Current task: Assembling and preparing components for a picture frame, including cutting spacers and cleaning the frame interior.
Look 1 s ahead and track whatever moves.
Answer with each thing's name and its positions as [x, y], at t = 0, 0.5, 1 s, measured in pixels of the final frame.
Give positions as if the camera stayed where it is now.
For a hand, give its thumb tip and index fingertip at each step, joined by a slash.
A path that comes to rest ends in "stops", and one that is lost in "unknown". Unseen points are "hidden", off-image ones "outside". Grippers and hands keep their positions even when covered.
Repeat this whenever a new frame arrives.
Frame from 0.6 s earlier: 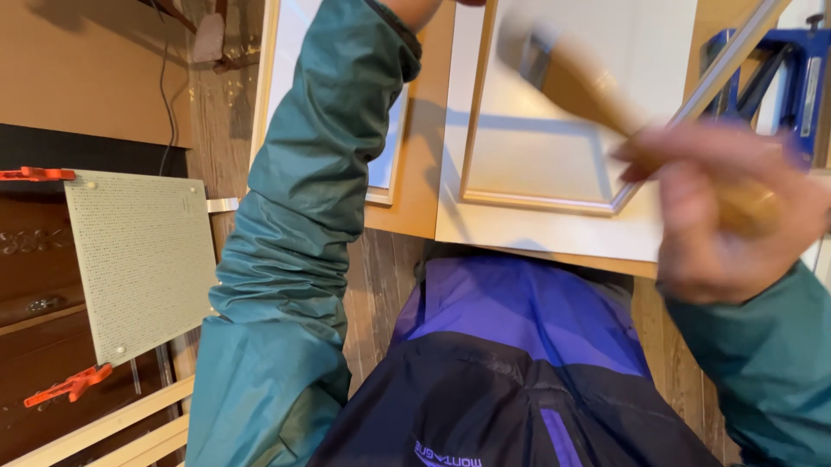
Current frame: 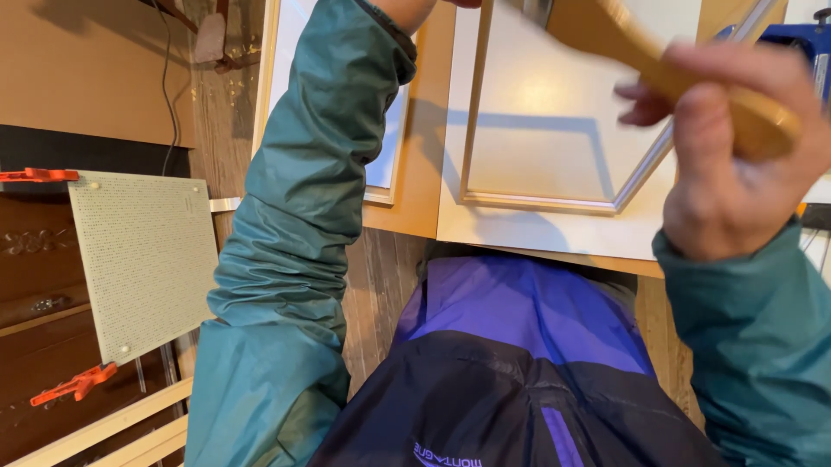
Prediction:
wooden-handled paintbrush: [656, 65] [524, 229] [718, 297]
right hand: [681, 120]/[663, 93] [533, 251]/[528, 229] [692, 317]/[703, 301]

